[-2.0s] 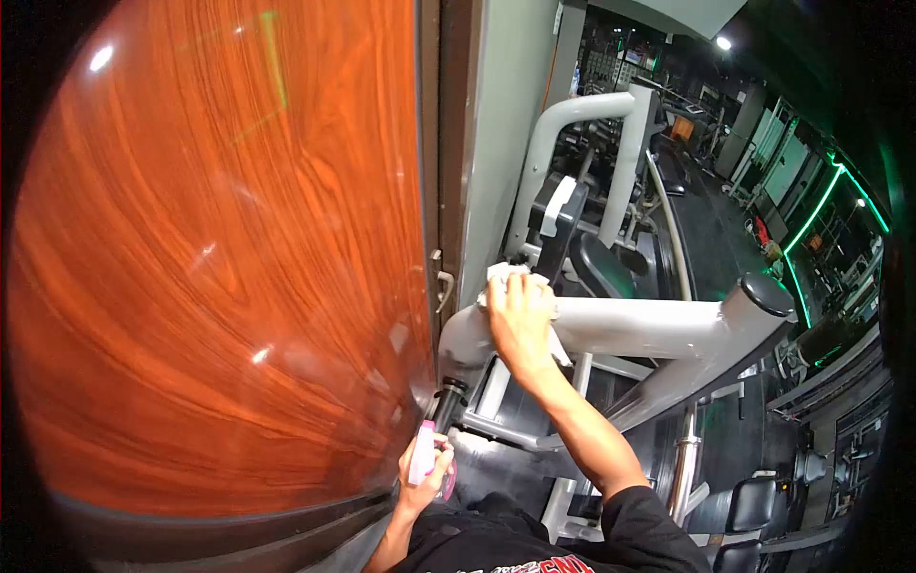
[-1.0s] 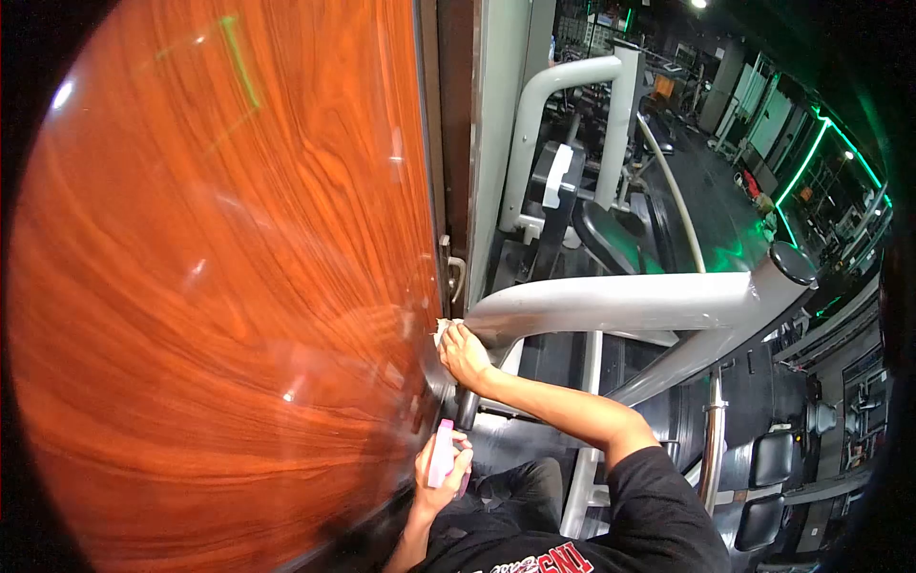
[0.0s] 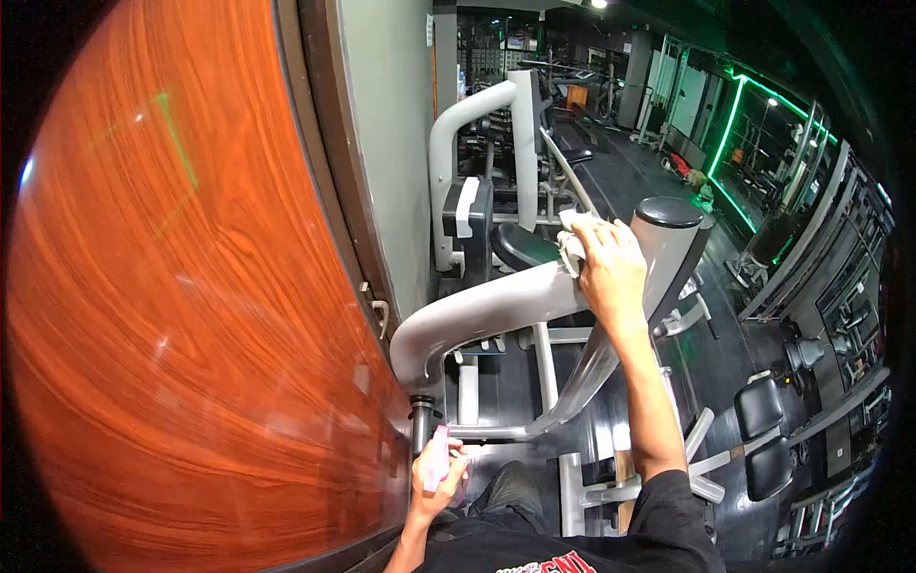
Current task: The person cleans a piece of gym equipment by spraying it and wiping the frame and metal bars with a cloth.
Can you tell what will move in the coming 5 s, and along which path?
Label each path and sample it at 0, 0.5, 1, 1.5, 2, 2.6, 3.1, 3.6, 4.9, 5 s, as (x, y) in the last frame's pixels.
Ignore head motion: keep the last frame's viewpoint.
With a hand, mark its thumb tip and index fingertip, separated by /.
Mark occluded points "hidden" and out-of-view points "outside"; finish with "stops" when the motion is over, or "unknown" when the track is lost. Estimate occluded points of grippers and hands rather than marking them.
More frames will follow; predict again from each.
off-white cleaning cloth: (572, 244) (424, 307) (439, 394) (548, 418) (530, 418) (656, 312) (498, 342) (444, 335) (521, 310) (475, 343)
pink and white spray bottle: (438, 460) (410, 476) (434, 463) (482, 441) (422, 468) (456, 467) (453, 464) (442, 464) (435, 452) (439, 453)
left hand: (465, 455)/(458, 443) (433, 465)/(426, 455) (462, 456)/(457, 450) (508, 436)/(505, 426) (441, 455)/(438, 453) (477, 462)/(472, 453) (476, 459)/(472, 449) (469, 455)/(464, 447) (460, 444)/(456, 437) (464, 444)/(461, 437)
right hand: (582, 244)/(577, 224) (404, 326)/(399, 301) (450, 400)/(439, 383) (566, 406)/(554, 396) (552, 401)/(537, 390) (638, 329)/(676, 305) (522, 348)/(506, 333) (483, 350)/(453, 328) (520, 342)/(506, 321) (494, 367)/(478, 354)

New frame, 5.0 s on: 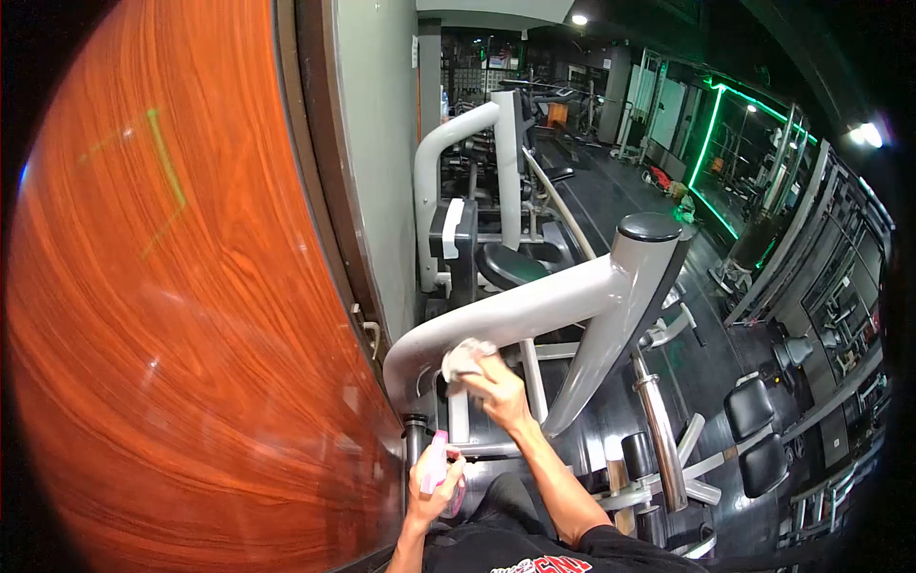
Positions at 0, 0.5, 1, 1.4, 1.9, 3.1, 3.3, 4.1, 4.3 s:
off-white cleaning cloth: (467, 360) (578, 315) (571, 345) (474, 394) (569, 286) (386, 342) (377, 379) (466, 346) (423, 372)
pink and white spray bottle: (437, 466) (429, 468) (425, 472) (423, 466) (395, 479) (362, 480) (360, 490) (374, 488) (376, 485)
left hand: (461, 456)/(457, 450) (452, 454)/(447, 449) (447, 456)/(442, 451) (442, 452)/(436, 446) (412, 460)/(406, 456) (379, 465)/(374, 461) (376, 474)/(370, 470) (395, 475)/(387, 468) (397, 472)/(389, 465)
right hand: (486, 382)/(471, 370) (564, 348)/(581, 311) (573, 346)/(589, 333) (496, 391)/(490, 365) (556, 315)/(562, 283) (389, 373)/(377, 357) (378, 405)/(376, 393) (450, 364)/(445, 353) (419, 390)/(414, 386)

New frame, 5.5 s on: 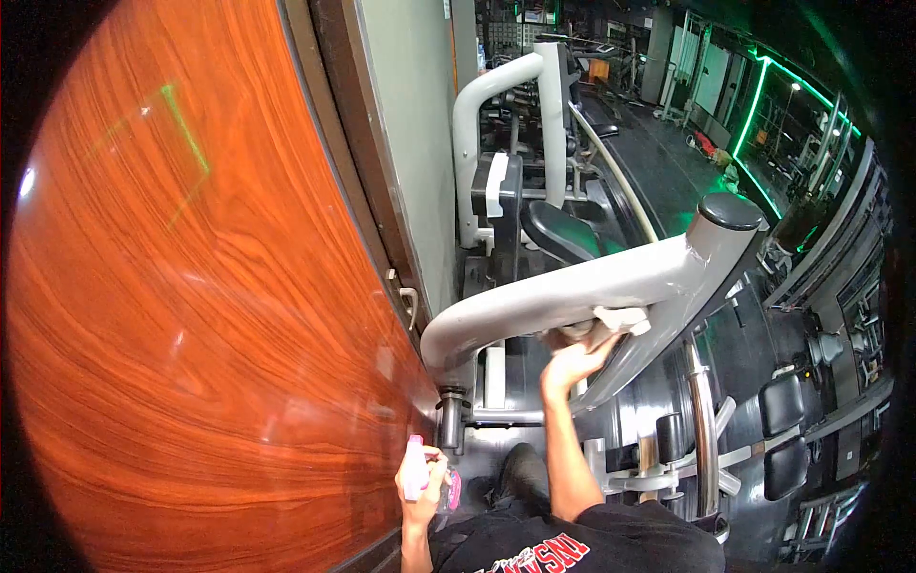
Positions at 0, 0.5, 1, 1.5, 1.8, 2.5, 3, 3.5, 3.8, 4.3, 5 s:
off-white cleaning cloth: (608, 325) (462, 382) (460, 392) (521, 368) (618, 353) (713, 251) (606, 226) (464, 290) (413, 336) (556, 288) (554, 291)
pink and white spray bottle: (419, 470) (406, 479) (403, 480) (433, 473) (462, 461) (474, 445) (447, 457) (427, 462) (418, 465) (408, 458) (419, 464)
left hand: (441, 457)/(438, 452) (429, 465)/(423, 459) (427, 468)/(420, 459) (462, 461)/(456, 452) (492, 453)/(487, 443) (503, 440)/(499, 431) (475, 449)/(470, 440) (452, 451)/(447, 444) (441, 449)/(434, 441) (429, 442)/(423, 433) (441, 448)/(436, 442)
right hand: (588, 332)/(614, 322) (476, 402)/(469, 382) (474, 378)/(470, 366) (538, 357)/(528, 347) (637, 331)/(635, 304) (707, 286)/(728, 251) (637, 230)/(629, 204) (432, 317)/(431, 306) (409, 369)/(402, 361) (581, 284)/(573, 258) (579, 287)/(577, 265)

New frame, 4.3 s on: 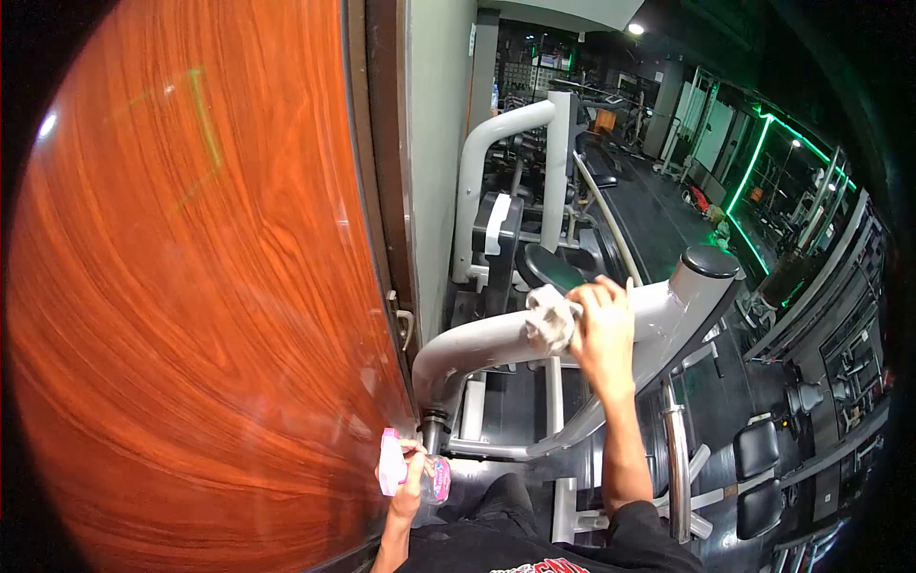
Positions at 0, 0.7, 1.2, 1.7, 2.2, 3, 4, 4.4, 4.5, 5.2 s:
off-white cleaning cloth: (550, 318) (548, 320) (593, 282) (611, 285) (435, 336) (574, 345) (434, 321) (415, 378) (413, 381) (496, 334)
pink and white spray bottle: (396, 464) (407, 471) (414, 473) (403, 479) (400, 478) (395, 472) (391, 475) (377, 482) (384, 478) (388, 481)
left hand: (419, 451)/(413, 441) (429, 458)/(425, 452) (439, 462)/(435, 454) (426, 466)/(423, 459) (422, 464)/(419, 457) (419, 459)/(414, 452) (413, 461)/(408, 454) (399, 467)/(394, 461) (405, 468)/(399, 460) (415, 473)/(408, 463)
right hand: (572, 316)/(567, 293) (570, 318)/(570, 299) (611, 307)/(607, 272) (614, 298)/(615, 278) (426, 365)/(421, 352) (601, 321)/(602, 277) (427, 347)/(425, 330) (401, 397)/(402, 382) (405, 406)/(406, 390) (514, 356)/(511, 345)

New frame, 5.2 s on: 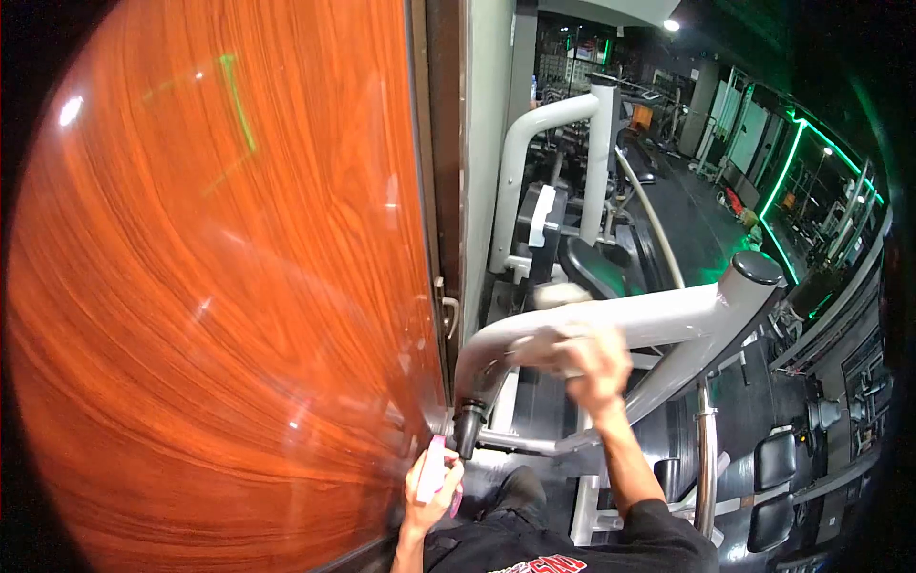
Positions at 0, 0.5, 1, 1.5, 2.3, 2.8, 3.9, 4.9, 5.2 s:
off-white cleaning cloth: (555, 327) (541, 313) (550, 382) (709, 317) (703, 321) (648, 379) (597, 406) (651, 473) (682, 428)
pink and white spray bottle: (432, 471) (433, 471) (462, 483) (480, 478) (492, 483) (512, 485) (614, 467) (634, 479) (632, 486)
left hand: (461, 464)/(454, 454) (462, 464)/(458, 456) (494, 476)/(489, 465) (510, 476)/(508, 467) (523, 482)/(519, 472) (540, 481)/(536, 472) (639, 461)/(634, 452) (647, 483)/(644, 478) (649, 488)/(645, 479)
right hand: (571, 349)/(571, 338) (541, 353)/(530, 328) (580, 376)/(567, 352) (690, 334)/(713, 303) (686, 337)/(713, 312) (646, 383)/(661, 369) (614, 408)/(609, 398) (662, 473)/(659, 460) (684, 437)/(695, 423)

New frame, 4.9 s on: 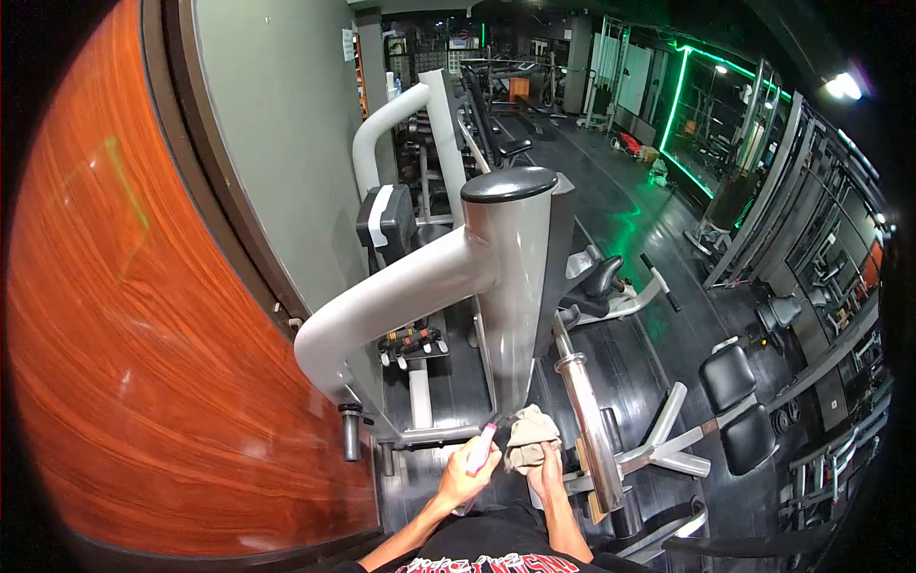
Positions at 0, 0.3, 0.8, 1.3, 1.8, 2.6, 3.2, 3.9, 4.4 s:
off-white cleaning cloth: (531, 437) (530, 385) (484, 246) (510, 282) (514, 305) (583, 300) (530, 337) (523, 344) (556, 235)
pink and white spray bottle: (479, 450) (464, 458) (396, 453) (369, 439) (381, 427) (443, 435) (428, 427) (435, 425) (442, 432)
left hand: (497, 453)/(493, 447) (486, 458)/(481, 450) (423, 447)/(419, 440) (394, 433)/(392, 426) (410, 420)/(406, 413) (468, 430)/(464, 423) (456, 420)/(452, 414) (461, 418)/(457, 412) (467, 424)/(464, 416)
right hand: (543, 435)/(539, 422) (534, 394)/(547, 376) (464, 276)/(467, 240) (484, 315)/(504, 281) (513, 319)/(538, 295) (574, 315)/(592, 288) (528, 355)/(535, 326) (519, 361)/(528, 333) (537, 256)/(546, 227)

